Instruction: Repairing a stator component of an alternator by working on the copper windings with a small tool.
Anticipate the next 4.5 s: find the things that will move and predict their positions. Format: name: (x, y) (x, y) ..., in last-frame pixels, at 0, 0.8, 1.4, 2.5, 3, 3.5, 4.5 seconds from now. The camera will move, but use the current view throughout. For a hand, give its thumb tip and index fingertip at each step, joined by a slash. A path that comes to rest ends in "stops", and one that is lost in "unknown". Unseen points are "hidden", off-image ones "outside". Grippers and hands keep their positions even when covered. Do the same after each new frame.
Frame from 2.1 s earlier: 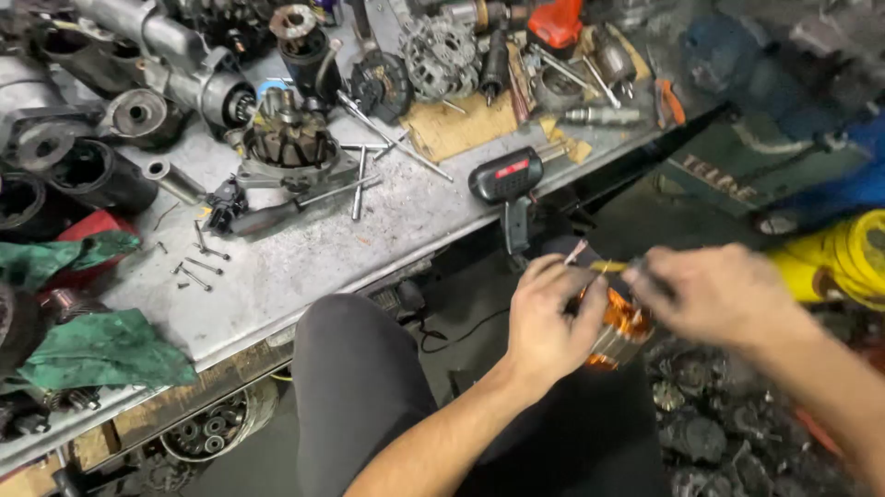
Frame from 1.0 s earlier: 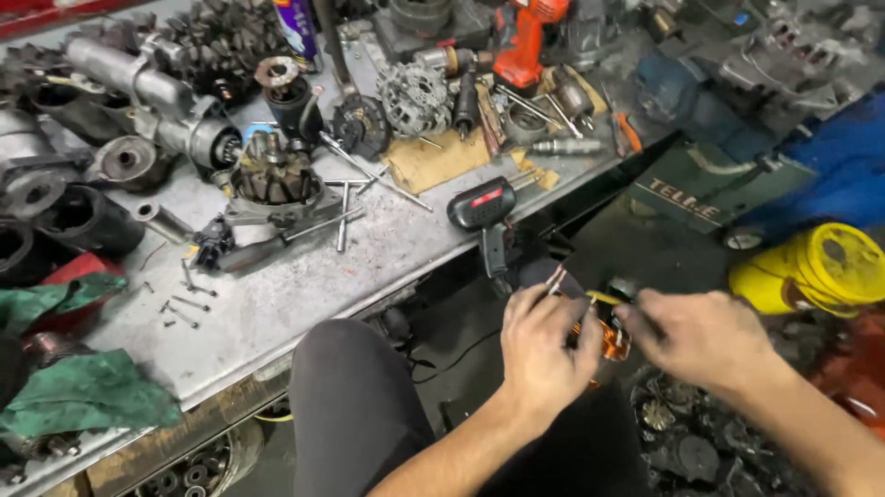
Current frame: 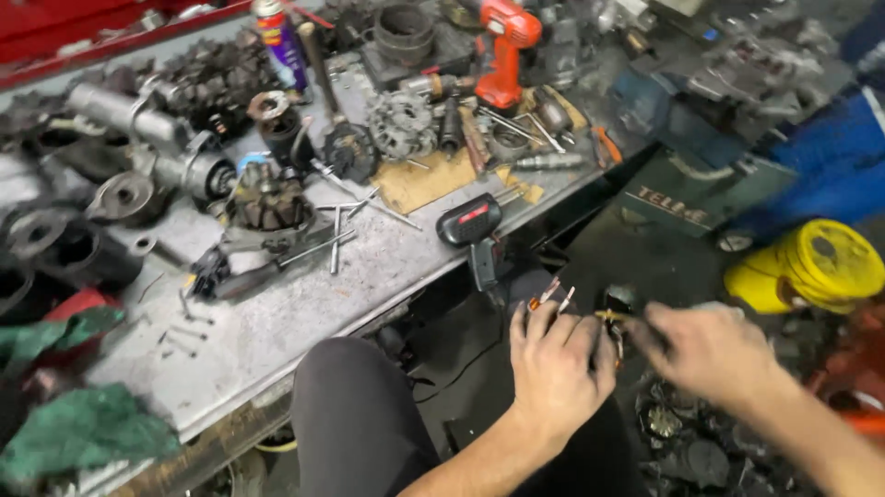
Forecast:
copper-wound stator ring: (584, 345) (589, 356) (601, 367) (564, 333) (559, 344) (583, 356) (579, 349)
small yellow blade with dark handle: (622, 320) (665, 293) (633, 327) hidden (625, 367) (642, 371) (671, 364)
left hand: (605, 336)/(598, 324) (608, 346)/(604, 328) (603, 347)/(598, 336) (568, 339)/(560, 343) (581, 276)/(566, 286) (586, 343)/(594, 309) (589, 305)/(574, 306)
right hand: (637, 332)/(666, 332) (675, 306)/(703, 324) (642, 345)/(647, 337) unknown

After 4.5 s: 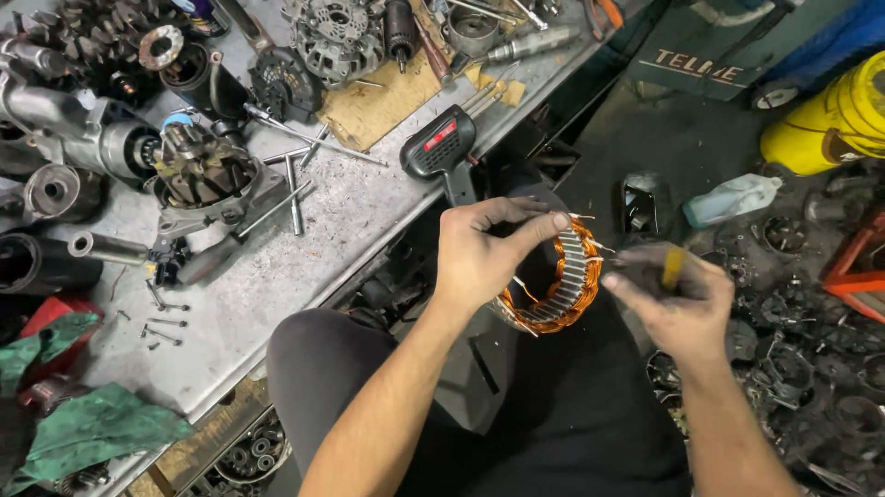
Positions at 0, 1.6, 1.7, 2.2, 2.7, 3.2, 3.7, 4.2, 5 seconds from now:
copper-wound stator ring: (550, 276) (560, 262) (560, 259) (558, 256) (550, 263) (531, 293) (538, 304) (547, 301) (550, 314)
small yellow blade with dark handle: (671, 272) hidden hidden hidden hidden (600, 188) (584, 195) (583, 232) (629, 205)
left hand: (560, 222)/(544, 223) (546, 208)/(535, 199) (547, 205)/(537, 198) (548, 206)/(536, 193) (535, 226)/(525, 198) (536, 255)/(536, 236) (550, 248)/(546, 239) (545, 242)/(550, 237) (555, 263)/(560, 251)

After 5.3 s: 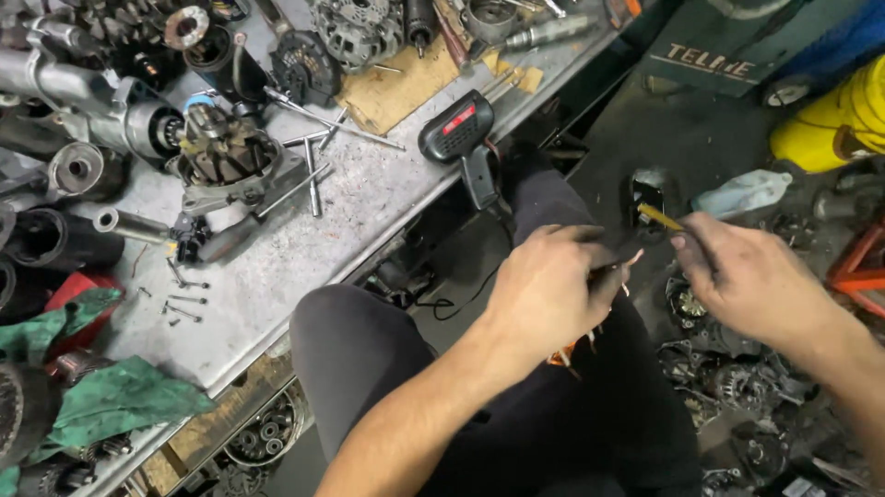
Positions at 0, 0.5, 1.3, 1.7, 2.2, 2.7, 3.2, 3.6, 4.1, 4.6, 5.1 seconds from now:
copper-wound stator ring: (570, 338) (580, 350) (584, 347) (563, 315) (557, 295) (551, 302) (550, 304) (549, 303) (546, 314) (550, 306) (552, 303)
small yellow blade with dark handle: (672, 226) (650, 280) (685, 247) (616, 239) (617, 197) (588, 236) (577, 231) (583, 226) (638, 183) (617, 230) (628, 181)
left hand: (610, 274)/(610, 263) (616, 296)/(615, 280) (620, 289)/(621, 277) (580, 269)/(583, 251) (561, 249)/(564, 228) (543, 252)/(546, 233) (539, 251)/(543, 231) (545, 260)/(548, 241) (561, 280)/(575, 247) (560, 252)/(565, 233) (559, 250)/(563, 235)
right hand: (687, 246)/(690, 235) (667, 291)/(685, 290) (687, 269)/(704, 276) (638, 243)/(651, 245) (617, 228)/(634, 237) (596, 225)/(619, 226) (589, 212)/(614, 214) (595, 226)/(606, 222) (648, 199)/(654, 194) (622, 244)/(626, 236) (628, 212)/(665, 227)

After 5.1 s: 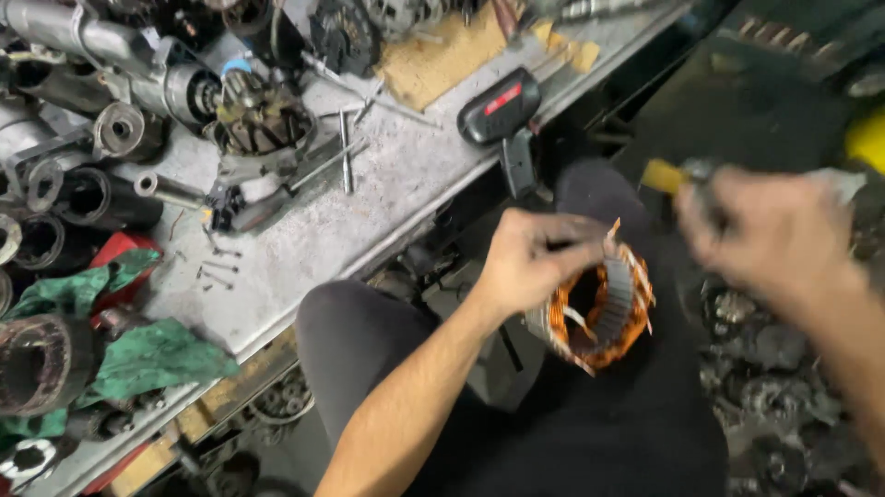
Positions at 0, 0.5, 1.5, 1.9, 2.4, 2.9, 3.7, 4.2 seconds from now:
copper-wound stator ring: (592, 306) (607, 309) (619, 313) (618, 312) (600, 310) (595, 287) (591, 282) (554, 249)
small yellow blade with dark handle: (680, 186) (699, 212) (674, 221) (660, 237) (660, 223) (666, 275) (648, 264) (620, 261)
left hand: (604, 253)/(609, 238) (615, 252)/(616, 248) (630, 254)/(631, 242) (626, 251)/(626, 235) (604, 251)/(597, 234) (583, 251)/(577, 236) (584, 244)/(586, 223) (536, 229)/(539, 211)
right hand: (677, 219)/(716, 237) (692, 236)/(735, 254) (688, 218)/(724, 232) (683, 228)/(727, 242) (673, 237)/(697, 244) (659, 280)/(641, 292) (650, 273)/(642, 282) (621, 276)/(625, 269)

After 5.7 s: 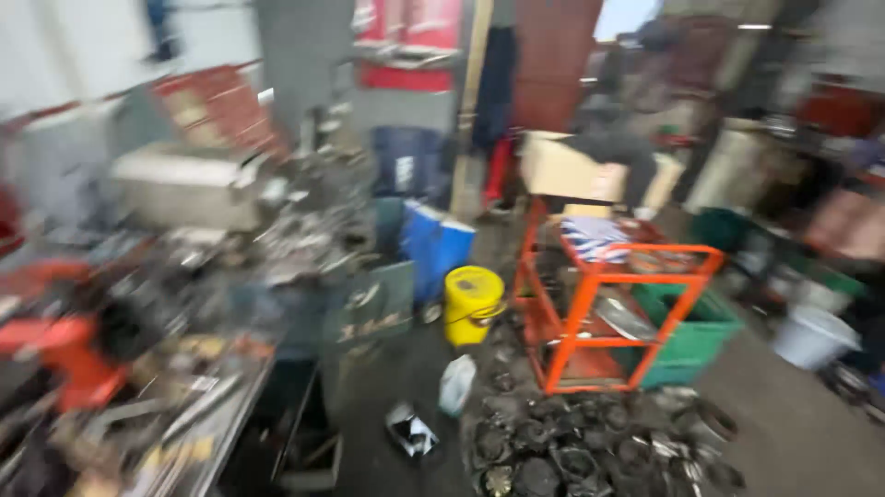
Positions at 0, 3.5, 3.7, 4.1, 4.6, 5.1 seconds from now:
small yellow blade with dark handle: hidden hidden hidden hidden outside (231, 477)

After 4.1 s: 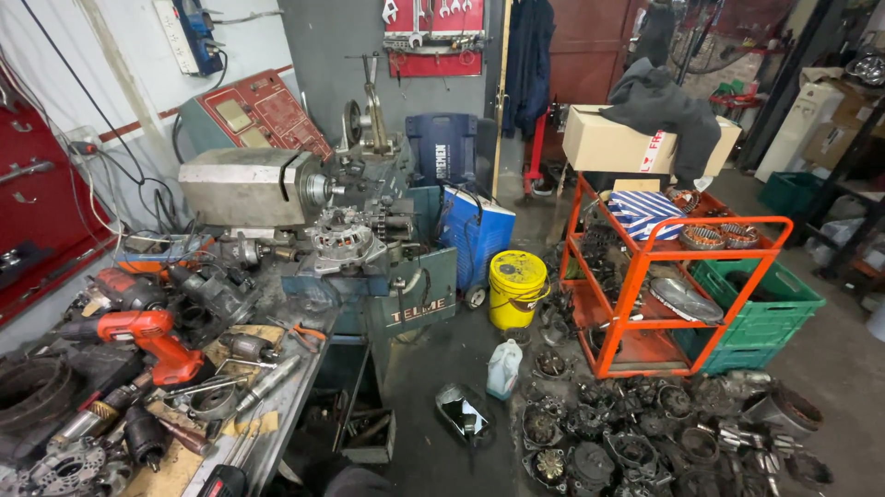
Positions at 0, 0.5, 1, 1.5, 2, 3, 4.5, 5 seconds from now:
small yellow blade with dark handle: hidden outside (282, 443) (164, 481) outside hidden hidden hidden

